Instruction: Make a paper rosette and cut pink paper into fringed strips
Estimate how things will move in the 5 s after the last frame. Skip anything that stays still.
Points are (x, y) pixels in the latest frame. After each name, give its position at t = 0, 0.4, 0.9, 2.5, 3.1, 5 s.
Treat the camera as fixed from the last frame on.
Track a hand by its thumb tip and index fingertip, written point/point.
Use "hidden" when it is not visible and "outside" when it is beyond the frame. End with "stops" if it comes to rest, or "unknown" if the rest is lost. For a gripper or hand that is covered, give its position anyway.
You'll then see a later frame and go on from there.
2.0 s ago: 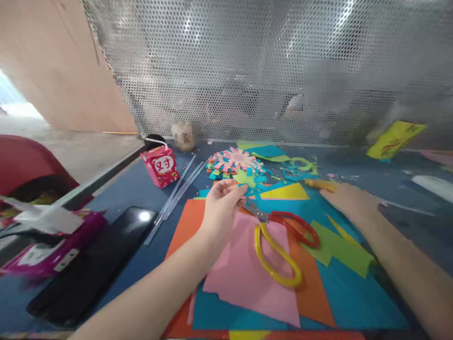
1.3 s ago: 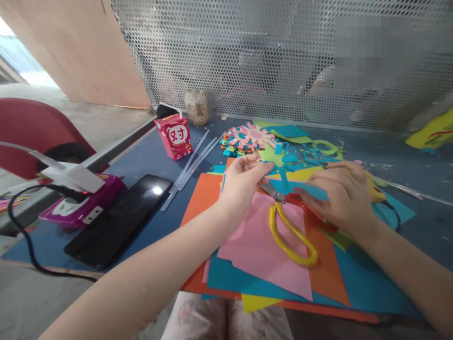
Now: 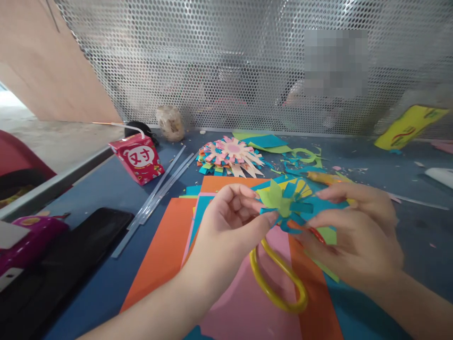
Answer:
blue and green paper rosette: (285, 201) (285, 203) (284, 202) (293, 210) (290, 209) hidden
left hand: (276, 213)/(256, 203) (277, 213)/(258, 203) (277, 213)/(257, 203) (283, 222)/(262, 201) (283, 223)/(262, 204) (261, 211)/(259, 198)
right hand: (296, 218)/(310, 224) (285, 226)/(307, 188) (286, 226)/(299, 191) (285, 225)/(292, 195) (288, 227)/(296, 196) unknown

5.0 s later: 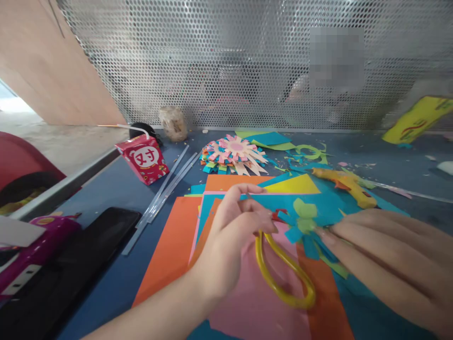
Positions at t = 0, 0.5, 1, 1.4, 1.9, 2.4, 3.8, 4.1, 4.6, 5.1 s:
blue and green paper rosette: hidden (307, 228) (306, 230) (307, 231) (306, 234) (306, 235) (309, 223) (293, 230) (293, 230) (298, 217)
left hand: (265, 207)/(263, 194) (294, 239)/(278, 205) (295, 239)/(280, 212) (295, 243)/(280, 213) (298, 246)/(281, 215) (298, 247)/(283, 215) (267, 205)/(263, 195) (271, 198)/(265, 186) (275, 207)/(270, 200) (280, 210)/(263, 196)

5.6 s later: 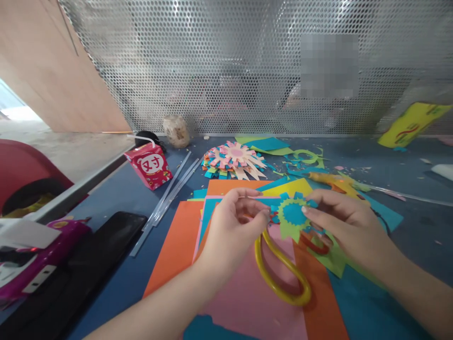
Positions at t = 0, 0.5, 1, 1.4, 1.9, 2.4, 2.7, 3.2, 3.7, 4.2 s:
blue and green paper rosette: (294, 214) (294, 199) (282, 205) (280, 205) (283, 219) (287, 225) (277, 213) (285, 218) (290, 207) (290, 201)
left hand: (268, 211)/(260, 198) (273, 214)/(271, 211) (281, 211)/(263, 199) (283, 218)/(261, 199) (282, 206)/(263, 194) (287, 215)/(265, 198) (276, 208)/(256, 195) (270, 218)/(263, 196) (269, 220)/(268, 198) (284, 225)/(266, 200)
right hand: (299, 208)/(305, 214) (302, 192)/(307, 203) (292, 201)/(293, 207) (290, 201)/(290, 204) (290, 208)/(293, 213) (294, 205)/(292, 216) (286, 215)/(290, 217) (293, 206)/(297, 209) (296, 194)/(300, 200) (303, 193)/(306, 201)

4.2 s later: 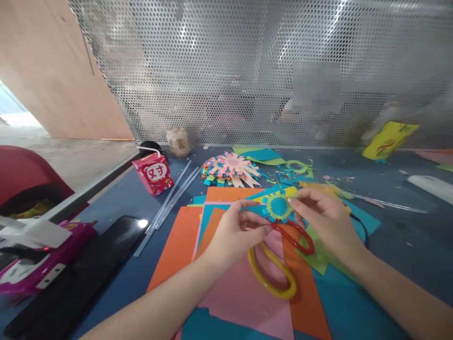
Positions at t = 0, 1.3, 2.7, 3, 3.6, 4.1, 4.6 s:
blue and green paper rosette: (278, 206) (277, 210) (279, 210) (278, 211) (271, 207) (275, 239) (274, 238)
left hand: (273, 227)/(258, 206) (273, 223)/(256, 208) (272, 224)/(258, 208) (274, 224)/(258, 208) (255, 212)/(246, 200) (264, 213)/(253, 200) (265, 215)/(253, 200)
right hand: (288, 199)/(292, 206) (288, 202)/(292, 207) (288, 204)/(292, 207) (288, 204)/(291, 207) (294, 208)/(292, 207) (318, 263)/(287, 257) (315, 259)/(287, 250)

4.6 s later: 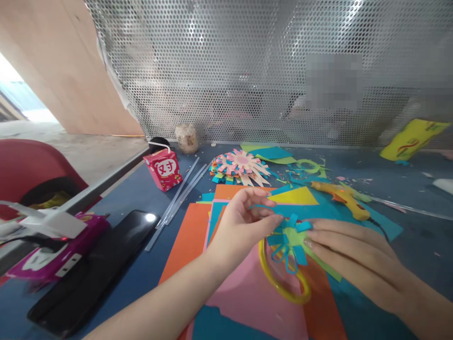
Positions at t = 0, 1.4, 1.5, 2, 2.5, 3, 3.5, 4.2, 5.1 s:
blue and green paper rosette: (290, 240) (291, 192) (290, 193) (292, 197) (290, 212) (286, 218) (283, 225) (277, 215) (277, 213)
left hand: (280, 215)/(267, 199) (292, 234)/(292, 236) (299, 252)/(304, 254) (321, 322)/(341, 305) (274, 206)/(258, 188) (278, 213)/(260, 199) (272, 213)/(264, 206) (267, 203)/(256, 199) (277, 211)/(261, 202)
right hand: (337, 265)/(305, 253) (304, 188)/(309, 193) (303, 189)/(308, 194) (302, 190)/(306, 188) (299, 200)/(299, 198) (291, 203)/(288, 199) (286, 205)/(284, 204) (285, 215)/(282, 194) (287, 211)/(283, 195)

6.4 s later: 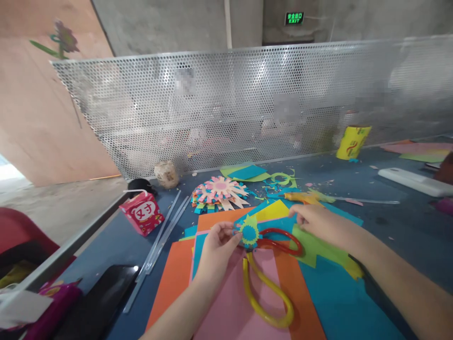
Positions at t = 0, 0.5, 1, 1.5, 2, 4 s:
blue and green paper rosette: (249, 233) (238, 223) (216, 234) (212, 248) stops
light green paper piece: (320, 246) (302, 203) (282, 209) (276, 228) (242, 227) (166, 191)
left hand: (244, 230)/(235, 227) (233, 223)/(223, 219) (213, 234)/(204, 230) (206, 237)/(198, 230) (230, 221)/(230, 222) (187, 204)/(187, 207)
right hand: (304, 223)/(290, 219) (305, 187)/(296, 184) (283, 194)/(284, 195) (270, 209)/(271, 208) (266, 220)/(261, 220) unknown

